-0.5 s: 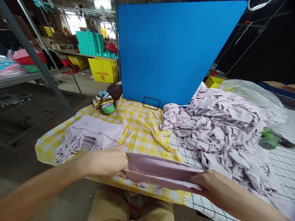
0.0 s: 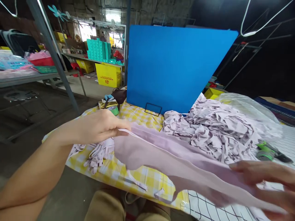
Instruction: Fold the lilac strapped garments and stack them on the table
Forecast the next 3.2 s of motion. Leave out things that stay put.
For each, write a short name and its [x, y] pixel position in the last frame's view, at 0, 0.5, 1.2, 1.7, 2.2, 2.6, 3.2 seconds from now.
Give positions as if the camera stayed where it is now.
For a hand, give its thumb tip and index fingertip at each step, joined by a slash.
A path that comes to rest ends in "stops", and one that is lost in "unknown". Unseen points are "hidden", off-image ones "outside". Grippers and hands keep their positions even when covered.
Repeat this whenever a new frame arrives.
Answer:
lilac strapped camisole: [157, 181] [154, 195] [152, 163] [152, 163] [152, 163] [152, 163] [153, 160]

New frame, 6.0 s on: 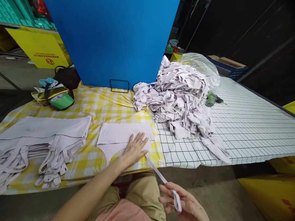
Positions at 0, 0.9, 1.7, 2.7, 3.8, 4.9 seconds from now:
left hand: [146, 150]/[148, 139] [153, 160]/[153, 160] [149, 159]/[148, 162] [139, 143]/[140, 140] [139, 137]/[140, 138] [139, 137]/[139, 138]
right hand: [179, 201]/[167, 186] [153, 161]/[158, 173] [154, 162]/[159, 173] [147, 143]/[148, 147] [144, 136]/[142, 139] [140, 136]/[140, 138]

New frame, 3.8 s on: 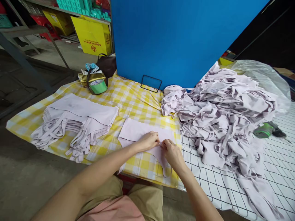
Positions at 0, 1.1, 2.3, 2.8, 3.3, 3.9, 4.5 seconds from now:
lilac strapped camisole: [145, 135] [145, 135] [147, 141] [146, 141] [144, 141] [147, 138] [150, 136]
left hand: [159, 144]/[159, 145] [159, 144]/[159, 145] [128, 149]/[134, 139] [128, 150]/[136, 139] [152, 170]/[147, 177] [142, 152]/[140, 164] [136, 141]/[137, 141]
right hand: [165, 145]/[162, 148] [161, 145]/[161, 146] [118, 186]/[117, 195] [146, 206]/[140, 199] [150, 170]/[147, 167] [145, 155]/[142, 157] [142, 141]/[143, 144]

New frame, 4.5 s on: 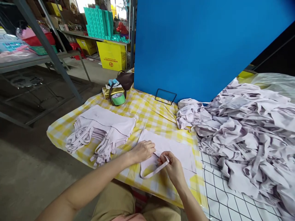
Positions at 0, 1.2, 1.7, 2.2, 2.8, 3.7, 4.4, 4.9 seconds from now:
left hand: [153, 153]/[153, 154] [156, 165]/[161, 162] [158, 162]/[159, 161] [158, 161]/[157, 167] [152, 156]/[153, 157] [156, 150]/[155, 152] [154, 150]/[153, 152] [151, 154]/[153, 155]
right hand: [161, 154]/[161, 158] [159, 163]/[157, 160] [162, 166]/[159, 162] [160, 160]/[159, 165] [159, 157]/[159, 163] [160, 150]/[158, 154] [155, 152]/[156, 158] [144, 191]/[141, 187]

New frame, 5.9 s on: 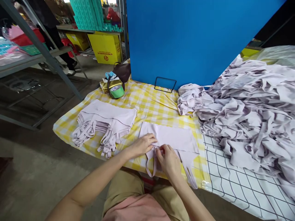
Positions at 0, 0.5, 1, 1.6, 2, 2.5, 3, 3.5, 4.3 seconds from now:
left hand: [153, 145]/[159, 144] [156, 143]/[159, 143] [160, 140]/[159, 141] [160, 139]/[158, 142] [157, 139]/[156, 142] [158, 138]/[158, 141] [151, 149]/[160, 140] [158, 167]/[159, 170] [157, 166]/[156, 170]
right hand: [159, 149]/[160, 152] [161, 145]/[161, 147] [161, 138]/[159, 140] [164, 139]/[161, 141] [164, 139]/[160, 142] [165, 141]/[162, 143] [176, 168]/[173, 170] [186, 150]/[183, 150] [168, 147]/[163, 147]

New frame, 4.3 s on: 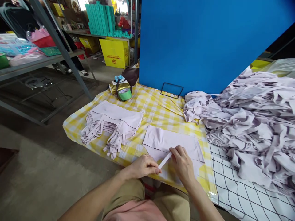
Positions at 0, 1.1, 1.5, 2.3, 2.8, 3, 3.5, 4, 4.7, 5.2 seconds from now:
left hand: [163, 171]/[161, 175] [164, 162]/[163, 167] [162, 168]/[161, 172] [160, 170]/[160, 170] [161, 148]/[163, 148] [164, 147]/[164, 147] [163, 145]/[161, 145] [164, 146]/[161, 145] [160, 148]/[163, 148] [155, 148]/[159, 151]
right hand: [174, 152]/[168, 152] [167, 161]/[163, 159] [179, 155]/[175, 155] [183, 155]/[178, 150] [171, 149]/[170, 151] [169, 147]/[168, 149] [164, 141]/[162, 142] [165, 143]/[160, 141] [168, 151]/[164, 148] [149, 198]/[148, 181]

